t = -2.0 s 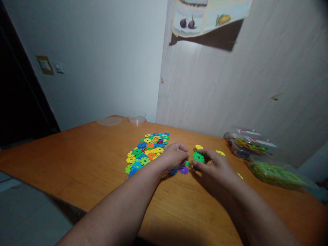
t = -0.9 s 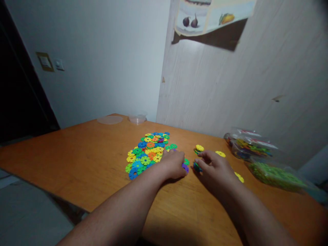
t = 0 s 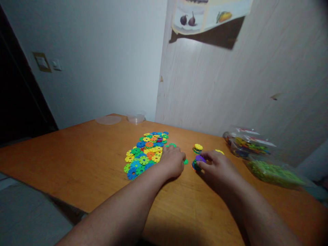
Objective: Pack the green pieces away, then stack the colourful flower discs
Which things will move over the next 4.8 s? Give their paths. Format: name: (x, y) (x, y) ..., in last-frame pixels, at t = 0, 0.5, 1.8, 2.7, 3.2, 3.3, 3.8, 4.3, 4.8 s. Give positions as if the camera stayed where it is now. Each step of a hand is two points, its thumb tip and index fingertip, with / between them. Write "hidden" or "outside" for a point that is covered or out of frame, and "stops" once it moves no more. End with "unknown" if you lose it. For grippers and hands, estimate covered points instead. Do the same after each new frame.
green flower disc: (186, 162) (185, 168) (196, 159) (198, 162) stops
yellow flower disc: hidden hidden hidden hidden hidden hidden (170, 157) (179, 156) (188, 157)
left hand: (183, 160)/(184, 161) (181, 170)/(183, 169) (192, 158)/(189, 151) (172, 145)/(173, 145) (173, 146)/(173, 147) (173, 146)/(174, 147) (170, 146)/(171, 148) (180, 146)/(178, 151) (186, 154)/(186, 149)
right hand: (200, 163)/(199, 159) (203, 155)/(202, 156) (196, 164)/(195, 157) (172, 170)/(172, 162) (172, 167)/(173, 167) (172, 167)/(173, 164) (170, 167)/(168, 165) (185, 154)/(184, 159) (185, 162)/(185, 154)

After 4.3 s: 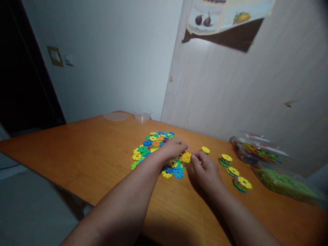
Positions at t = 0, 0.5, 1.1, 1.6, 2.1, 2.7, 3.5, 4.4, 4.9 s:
green flower disc: (207, 166) (207, 166) (207, 166) (207, 166) (208, 163) (208, 156) stops
yellow flower disc: (186, 158) (196, 159) (194, 175) (194, 175) (194, 175) (194, 175) (200, 173) (201, 175) (202, 176)
yellow flower disc: hidden hidden hidden hidden hidden hidden hidden (194, 165) (192, 188)
left hand: (187, 148)/(186, 153) (194, 156)/(194, 151) (195, 160)/(194, 158) (201, 164)/(198, 162) (204, 157)/(200, 160) (202, 152)/(204, 156) (176, 152)/(177, 153) (194, 165)/(192, 159) (183, 153)/(184, 153)
right hand: (193, 156)/(191, 161) (193, 164)/(192, 156) (214, 161)/(213, 162) (211, 167)/(214, 168) (211, 166)/(214, 166) (210, 162)/(217, 166) (203, 174)/(199, 177) (192, 171)/(189, 161) (205, 167)/(206, 173)

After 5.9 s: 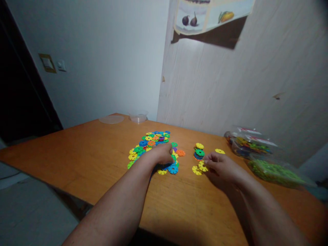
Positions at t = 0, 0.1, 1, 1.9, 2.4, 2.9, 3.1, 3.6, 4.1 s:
green flower disc: hidden hidden (198, 162) (197, 171) (197, 171) hidden hidden hidden hidden
light blue flower disc: hidden hidden hidden (177, 158) (196, 159) (197, 169) stops
left hand: (172, 163)/(170, 159) (172, 162)/(170, 157) (181, 159)/(181, 154) (174, 159)/(175, 157) (183, 158)/(183, 153) (173, 163)/(170, 160) (174, 163)/(170, 160) (177, 162)/(175, 154) (176, 155)/(173, 158)
right hand: (203, 163)/(207, 165) (202, 164)/(206, 166) (195, 167)/(194, 165) (192, 162)/(191, 156) (194, 164)/(194, 164) (199, 175)/(203, 176) (198, 173)/(201, 174) (196, 164)/(195, 160) (195, 162)/(193, 158)

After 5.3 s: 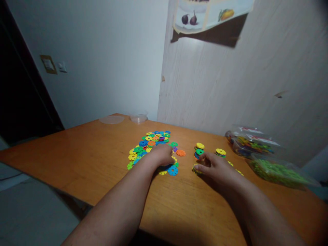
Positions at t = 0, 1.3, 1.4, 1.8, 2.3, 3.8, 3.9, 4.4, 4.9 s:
yellow flower disc: (174, 160) (199, 167) (198, 168) (199, 168) hidden hidden hidden hidden hidden
light blue flower disc: (173, 171) (173, 171) (173, 171) (175, 171) (177, 169) hidden (198, 167) stops
green flower disc: hidden (175, 164) (175, 164) (175, 164) hidden (182, 163) (187, 163) (203, 161) (202, 164)
left hand: (173, 162)/(169, 161) (175, 174)/(172, 165) (174, 175)/(171, 166) (175, 176)/(168, 166) (175, 171)/(172, 166) (180, 162)/(180, 157) (185, 160)/(184, 156) (179, 152)/(181, 150) (181, 156)/(179, 157)
right hand: (196, 166)/(199, 163) (198, 172)/(198, 166) (197, 172)/(197, 164) (198, 161)/(197, 159) (191, 164)/(189, 160) (194, 164)/(193, 156) (190, 167)/(188, 156) (202, 164)/(200, 163) (204, 169)/(206, 172)

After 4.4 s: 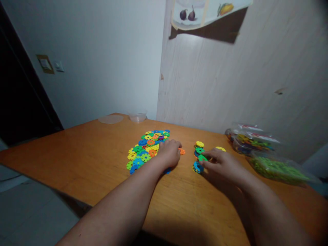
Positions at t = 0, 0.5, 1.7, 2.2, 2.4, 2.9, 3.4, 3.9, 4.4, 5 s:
green flower disc: (202, 160) (202, 163) (197, 166) hidden hidden hidden hidden hidden hidden hidden
light orange flower disc: (182, 152) (182, 152) hidden (181, 155) (181, 156) (180, 156) (197, 156) (198, 164) (200, 168) (200, 168)
pile of colourful flower discs: (149, 150) (149, 150) (149, 150) (149, 150) (149, 150) (149, 150) (149, 150) (149, 150) (149, 150) (145, 159)
left hand: (179, 151)/(181, 149) (181, 155)/(179, 155) (183, 155)/(183, 151) (179, 155)/(180, 153) (179, 157)/(179, 155) (179, 158)/(181, 155) (196, 154)/(192, 150) (176, 132)/(174, 133) (144, 116)/(147, 119) (146, 185)/(136, 154)
right hand: (202, 163)/(200, 161) (204, 168)/(206, 171) (203, 167)/(204, 164) (198, 171)/(201, 169) (196, 170)/(200, 165) (197, 157)/(198, 155) (197, 162)/(194, 159) (199, 163)/(199, 161) (167, 175)/(163, 166) (164, 172)/(167, 169)

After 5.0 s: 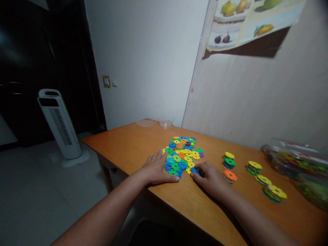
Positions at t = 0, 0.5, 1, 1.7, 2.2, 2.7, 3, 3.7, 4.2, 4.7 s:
dark blue flower disc: (195, 172) (200, 174) (201, 177) (207, 174) (241, 172) (228, 174) (228, 175) (228, 175) hidden hidden
yellow flower disc: hidden hidden hidden hidden hidden hidden (203, 165) (230, 163) (231, 174) (232, 175)
green flower disc: hidden hidden hidden hidden hidden hidden hidden hidden (190, 166) (196, 169)
left hand: (179, 180)/(168, 153) (197, 177)/(183, 154) (197, 164)/(187, 152) (204, 169)/(198, 176) (191, 151)/(189, 156) (184, 149)/(183, 154) (185, 151)/(184, 155) (191, 162)/(188, 159) (192, 172)/(188, 164) (196, 173)/(199, 168)
right hand: (193, 173)/(195, 172) (197, 177)/(201, 177) (203, 181)/(204, 178) (203, 178)/(202, 169) (234, 179)/(235, 171) (229, 173)/(230, 168) (207, 168)/(205, 166) (236, 164)/(237, 172) (240, 172)/(245, 180) (204, 176)/(201, 165)

